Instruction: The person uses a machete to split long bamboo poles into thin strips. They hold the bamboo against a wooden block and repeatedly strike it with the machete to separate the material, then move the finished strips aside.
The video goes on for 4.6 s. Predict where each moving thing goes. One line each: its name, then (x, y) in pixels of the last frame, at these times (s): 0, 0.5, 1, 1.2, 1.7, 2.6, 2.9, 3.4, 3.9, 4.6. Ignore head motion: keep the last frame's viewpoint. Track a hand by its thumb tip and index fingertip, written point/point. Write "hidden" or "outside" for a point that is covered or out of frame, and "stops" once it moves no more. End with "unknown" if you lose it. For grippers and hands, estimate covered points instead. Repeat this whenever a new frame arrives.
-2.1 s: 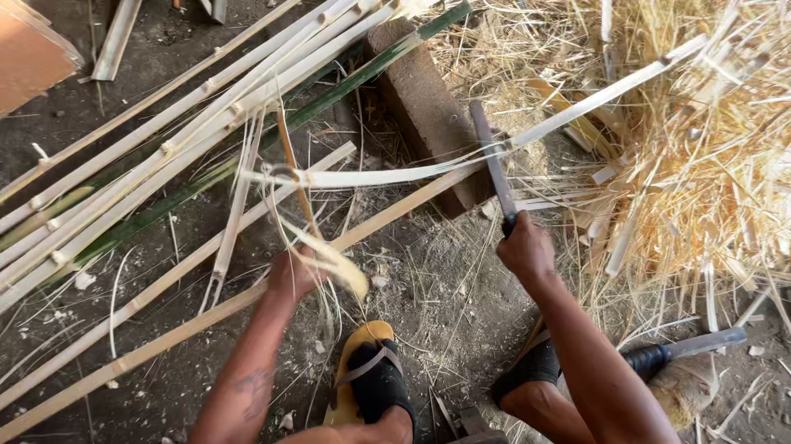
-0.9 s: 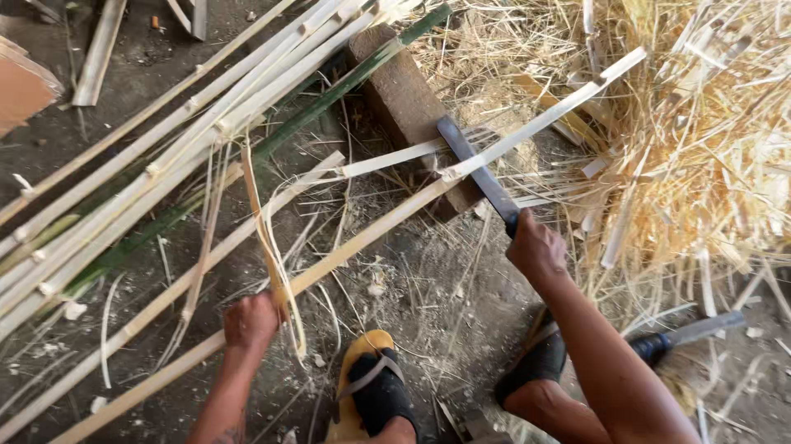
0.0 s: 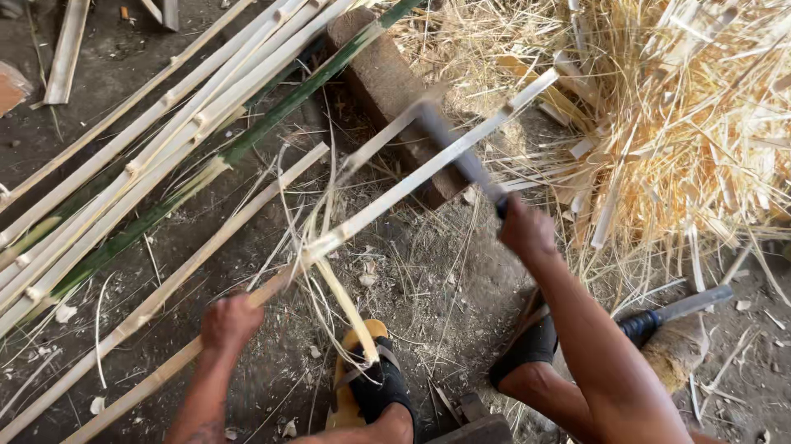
machete with dark handle: (467, 162) (465, 175) (481, 176) (423, 222) (415, 241) (560, 145) (459, 204) (394, 234) (396, 246) (540, 251)
long pale bamboo strip: (297, 269) (302, 272) (313, 276) (310, 295) (292, 284) (296, 265) (311, 254) stops
bunch of peeled bamboo shavings: (315, 253) (308, 254) (301, 273) (306, 285) (288, 279) (284, 234) (290, 231) (261, 227) (310, 211) (659, 22)
left hand: (264, 306)/(254, 305) (315, 265)/(309, 262) (286, 294)/(284, 304) (289, 298)/(285, 304) (278, 295)/(267, 301) (266, 290)/(264, 297) (267, 258)/(263, 269) (272, 228)/(266, 227) (310, 232)/(299, 214) outside
right hand: (498, 225)/(497, 217) (504, 228)/(506, 222) (512, 230)/(515, 215) (473, 266)/(473, 253) (493, 250)/(484, 238) (548, 217)/(557, 208) (470, 278)/(480, 267) (421, 306)/(427, 298) (406, 309)/(418, 302) (508, 280)/(515, 275)

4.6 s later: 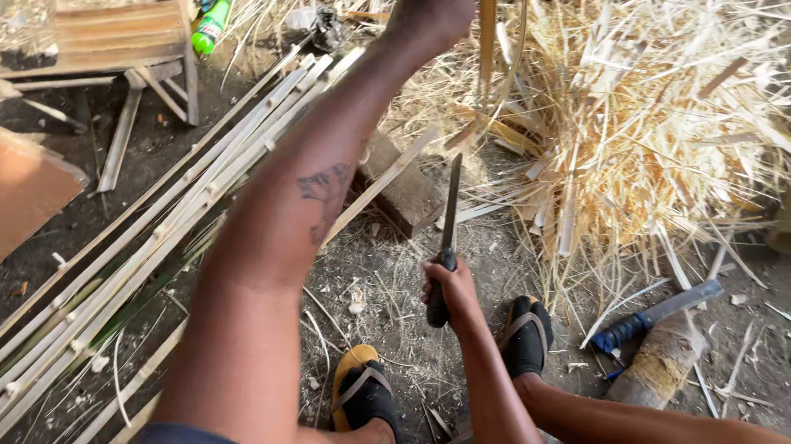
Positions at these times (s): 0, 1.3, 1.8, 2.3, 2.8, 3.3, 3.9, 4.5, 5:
machete with dark handle: (449, 234) (426, 231) (439, 224) (411, 223) (409, 240) (427, 210) (449, 255) (362, 252) (322, 254)
long pale bamboo strip: (336, 227) (336, 227) (336, 227) (336, 227) (336, 227) (336, 227) (336, 227) (336, 227) (198, 312)
bunch of peeled bamboo shavings: (488, 43) (357, 205) (373, 206) (372, 211) (369, 211) (378, 211) (509, 166) (383, 143) (383, 143)
left hand: (437, 26)/(438, 10) (354, 217)/(331, 168) (380, 219)/(372, 195) (360, 224)/(364, 214) (367, 218)/(372, 206) (369, 222)/(373, 199) (489, 162)/(513, 150) (259, 228)/(272, 205) (183, 327)/(186, 325)
right hand: (426, 264)/(434, 260) (422, 285)/(433, 274) (425, 281)/(439, 271) (410, 273)/(421, 266) (416, 294)/(424, 290) (419, 285)/(427, 282) (429, 294)/(437, 289) (356, 305)/(367, 299) (327, 314)/(341, 307)

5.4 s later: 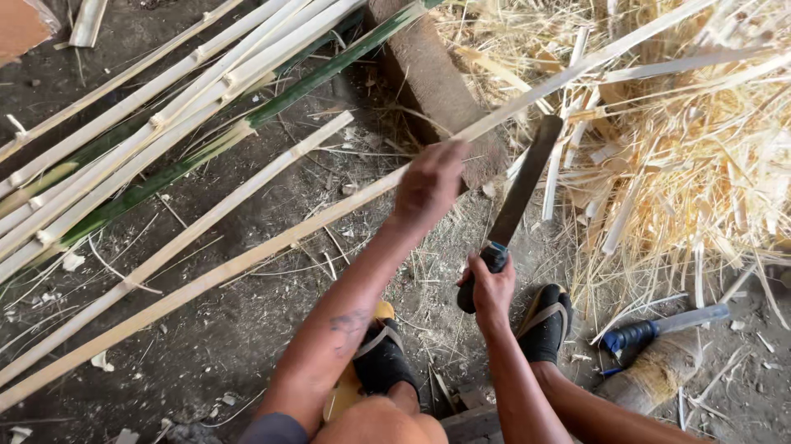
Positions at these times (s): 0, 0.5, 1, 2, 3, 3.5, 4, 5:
machete with dark handle: (512, 210) (509, 203) (494, 200) (412, 227) (569, 156) (462, 183) (438, 214) (544, 169)
long pale bamboo strip: (371, 192) (424, 150) (444, 155) (544, 135) (534, 121) (555, 112) (548, 127) (618, 104)
left hand: (462, 158)/(463, 139) (399, 166)/(407, 153) (343, 217)/(311, 168) (358, 226)/(353, 235) (326, 231)/(318, 237) (365, 213)/(354, 226) (336, 224)/(319, 241) (406, 188)/(391, 194)
right hand: (472, 252)/(484, 251) (468, 251)/(480, 252) (475, 261)/(494, 249) (451, 267)/(472, 267) (565, 211)/(582, 223) (475, 246)/(499, 247) (493, 252)/(511, 248) (556, 226)/(577, 224)

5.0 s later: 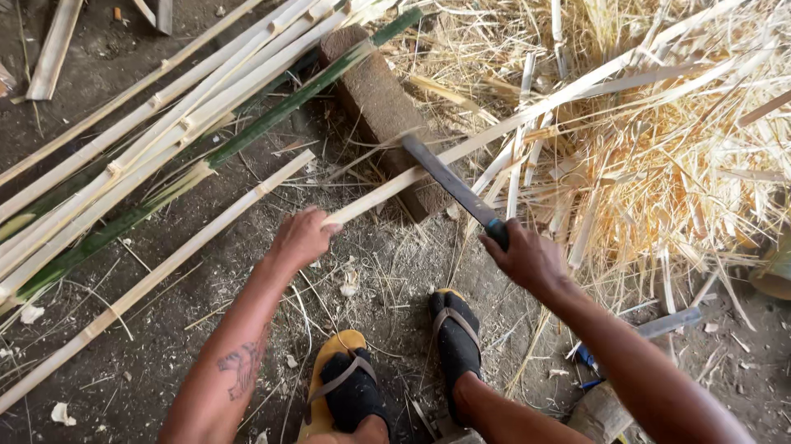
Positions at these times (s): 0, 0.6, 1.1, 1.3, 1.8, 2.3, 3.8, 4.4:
machete with dark handle: (460, 191) (377, 232) (413, 200) (408, 199) (415, 200) (401, 209) (491, 157) (509, 142)
long pale bamboo strip: (513, 122) (502, 126) (504, 133) (490, 130) (484, 137) (475, 133) (476, 136) (453, 155)
left hand: (338, 231)/(325, 238) (315, 238)/(312, 249) (335, 228)/(327, 241) (335, 224)/(325, 237) (317, 234)/(312, 241) (318, 233)/(316, 236) (320, 244)/(304, 260) (295, 256)/(285, 265)
right hand: (481, 242)/(501, 236) (426, 270)/(445, 264) (447, 251)/(463, 259) (428, 259)/(452, 256) (450, 247)/(467, 254) (432, 267)/(452, 260) (498, 203)/(516, 210) (520, 186)/(533, 197)

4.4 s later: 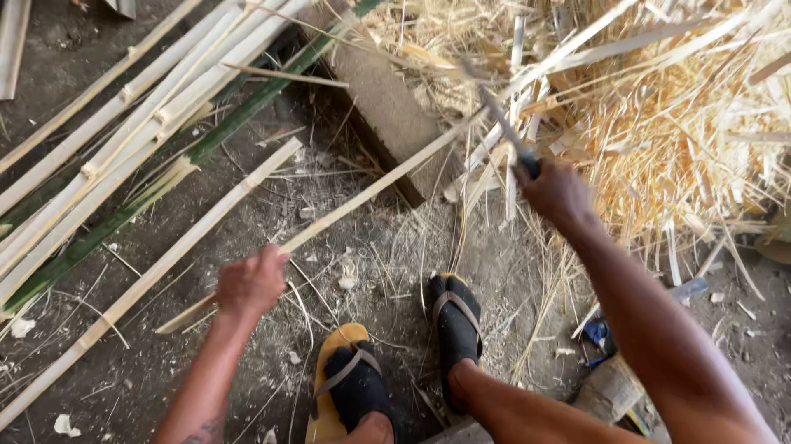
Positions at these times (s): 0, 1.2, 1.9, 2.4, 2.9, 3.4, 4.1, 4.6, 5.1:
machete with dark handle: (504, 123) (441, 174) (448, 158) (369, 219) (406, 176) (474, 133) (489, 126) (585, 108) (387, 201)
long pale bamboo strip: (445, 138) (443, 129) (411, 152) (450, 123) (427, 137) (415, 151) (396, 168) (364, 181) (388, 176)
left hand: (283, 252)/(273, 263) (301, 245)/(291, 258) (268, 263)/(260, 276) (316, 234)/(316, 246) (284, 256)/(273, 275) (382, 190)/(373, 196) (344, 214)/(335, 219) (264, 257)/(255, 270) (314, 230)/(308, 237)
right hand: (517, 171)/(531, 181) (463, 223)/(480, 223) (487, 209)/(500, 202) (416, 263)/(434, 252) (449, 226)/(467, 225) (484, 187)/(503, 199) (503, 184)/(525, 176) (570, 159)/(588, 180) (417, 255)/(443, 248)

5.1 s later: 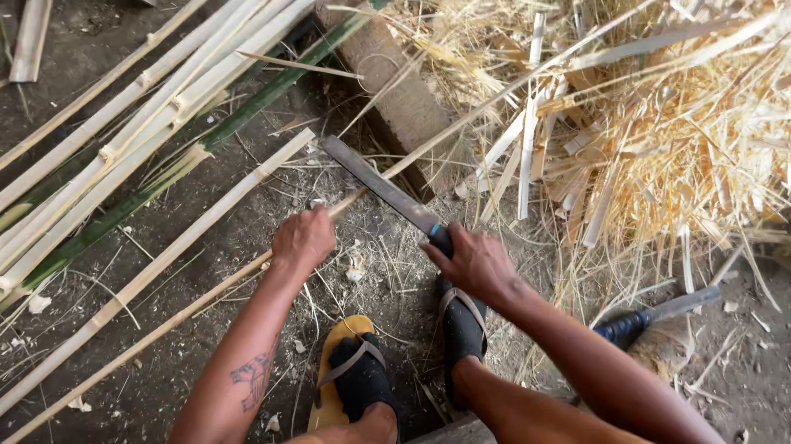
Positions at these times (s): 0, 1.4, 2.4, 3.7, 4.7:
machete with dark handle: (393, 195) (369, 214) (534, 99) (470, 146) (412, 193)
long pale bamboo strip: (395, 170) (375, 178) (354, 185) (362, 195) (368, 201)
left hand: (320, 222)/(314, 230) (321, 214)/(314, 231) (252, 267)/(242, 285) (299, 245)/(287, 264) (350, 212)/(343, 221)
right hand: (422, 250)/(448, 244) (421, 249)/(442, 245) (543, 155)/(566, 163) (479, 198)/(503, 205) (447, 247)/(471, 245)

